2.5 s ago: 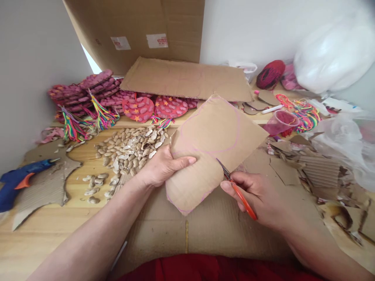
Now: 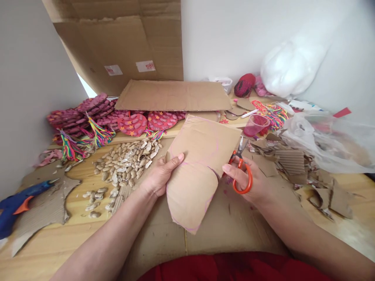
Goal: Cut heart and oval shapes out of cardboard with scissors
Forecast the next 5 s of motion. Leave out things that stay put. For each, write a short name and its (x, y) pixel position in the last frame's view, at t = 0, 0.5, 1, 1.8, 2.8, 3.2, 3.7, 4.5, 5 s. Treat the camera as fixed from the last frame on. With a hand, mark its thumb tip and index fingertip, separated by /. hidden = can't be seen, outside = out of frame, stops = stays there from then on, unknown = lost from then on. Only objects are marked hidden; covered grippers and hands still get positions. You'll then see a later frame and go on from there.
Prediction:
cardboard piece with pink outlines: (200, 164) (201, 155) (184, 152) (193, 160) (195, 163) (195, 163) (194, 161) (197, 153) (202, 158)
orange-handled scissors: (241, 169) (241, 163) (241, 187) (235, 194) (233, 196) (232, 196) (227, 189) (232, 163) (230, 164)
left hand: (186, 156)/(186, 152) (181, 152)/(182, 146) (166, 148)/(168, 141) (175, 153)/(177, 147) (181, 158)/(181, 151) (182, 159)/(181, 152) (181, 157)/(179, 152) (178, 151)/(180, 146) (186, 157)/(190, 158)
right hand: (222, 164)/(224, 168) (224, 159)/(226, 164) (226, 195)/(237, 193) (219, 200)/(238, 200) (215, 201)/(239, 202) (212, 199)/(236, 202) (211, 191)/(237, 190) (211, 162)/(215, 168) (208, 161)/(210, 166)

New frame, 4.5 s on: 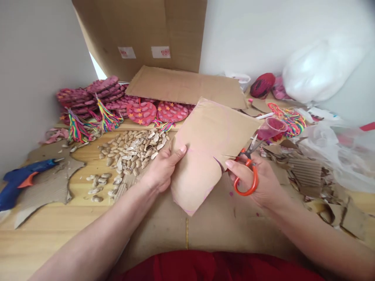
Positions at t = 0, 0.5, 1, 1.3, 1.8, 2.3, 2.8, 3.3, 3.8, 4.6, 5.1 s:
cardboard piece with pink outlines: (209, 151) (214, 157) (212, 177) (212, 168) (223, 179) (217, 177) (214, 191) (210, 170) (202, 176) (217, 154) (199, 143)
orange-handled scissors: (247, 166) (245, 166) (252, 186) (256, 174) (274, 190) (270, 183) (259, 204) (311, 191) (313, 166) (259, 171) (238, 186)
left hand: (189, 146)/(189, 141) (196, 153)/(199, 154) (192, 154)/(194, 154) (195, 154)/(194, 152) (203, 159)/(203, 157) (200, 154)/(199, 153) (200, 158)/(199, 160) (192, 148)/(189, 148) (193, 155)/(191, 154) (200, 166)/(200, 159) (187, 152)/(181, 147)
right hand: (223, 161)/(225, 168) (220, 160)/(222, 166) (224, 178)/(225, 181) (229, 170)/(235, 178) (241, 184)/(243, 191) (242, 181)/(240, 181) (250, 196)/(234, 194) (283, 179)/(288, 187) (285, 157)/(292, 164) (242, 158)/(246, 165) (222, 186)/(228, 185)

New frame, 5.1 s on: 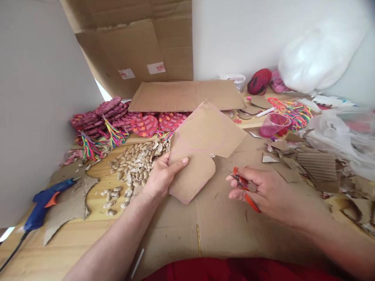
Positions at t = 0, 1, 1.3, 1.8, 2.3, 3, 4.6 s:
cardboard piece with pink outlines: (201, 149) (201, 148) (206, 149) (211, 155) stops
orange-handled scissors: (245, 188) (232, 178) (235, 181) (240, 181) (243, 181) stops
left hand: (190, 159)/(184, 154) (186, 157)/(183, 153) (190, 159)/(187, 156) (195, 162)/(193, 158) (196, 165)/(196, 160) stops
right hand: (228, 189)/(235, 188) (220, 180)/(234, 184) (223, 188)/(234, 188) (223, 181)/(240, 190) (224, 181)/(245, 190) (224, 183)/(239, 190) (226, 182)/(235, 189)

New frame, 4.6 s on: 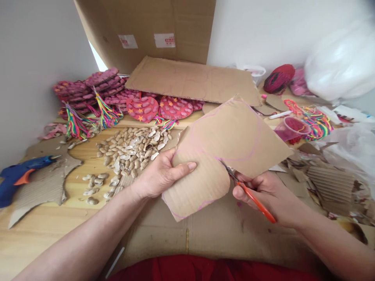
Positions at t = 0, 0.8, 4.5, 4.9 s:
cardboard piece with pink outlines: (219, 154) (221, 155) (221, 153) (205, 132)
left hand: (197, 165)/(196, 156) (197, 167)/(197, 158) (194, 166)/(194, 156) (179, 146)/(178, 139)
right hand: (229, 189)/(238, 198) (228, 192)/(247, 201) unknown

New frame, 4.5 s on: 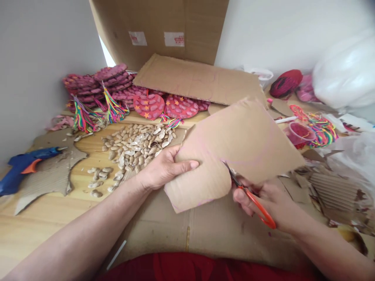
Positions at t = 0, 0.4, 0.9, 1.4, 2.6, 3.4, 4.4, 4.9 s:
cardboard piece with pink outlines: (226, 154) (211, 133) (219, 153) (254, 259) (218, 161) (203, 150) (209, 158) (211, 159)
orange-handled scissors: hidden (245, 199) (322, 194) outside (238, 264) (225, 227) (233, 226) (234, 227)
left hand: (199, 165)/(198, 156) (185, 145)/(183, 137) (191, 165)/(190, 151) (194, 199)/(205, 188) (180, 175)/(170, 157) (177, 155)/(171, 148) (185, 166)/(183, 164) (186, 169)/(185, 167)

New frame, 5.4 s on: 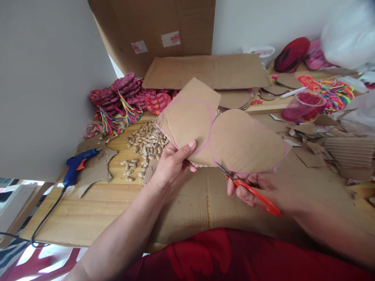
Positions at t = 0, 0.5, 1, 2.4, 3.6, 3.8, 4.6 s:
cardboard piece with pink outlines: (216, 130) (216, 132) (210, 124) (185, 121) (218, 115) (213, 117) (191, 116)
orange-handled scissors: (248, 189) (249, 188) (244, 180) (233, 154) (266, 137) (261, 140) (227, 167)
left hand: (197, 142)/(196, 144) (198, 142)/(197, 145) (200, 146)/(199, 144) (188, 144)/(195, 141) (169, 132)/(176, 126) (171, 133)/(183, 127) (188, 141)/(181, 128)

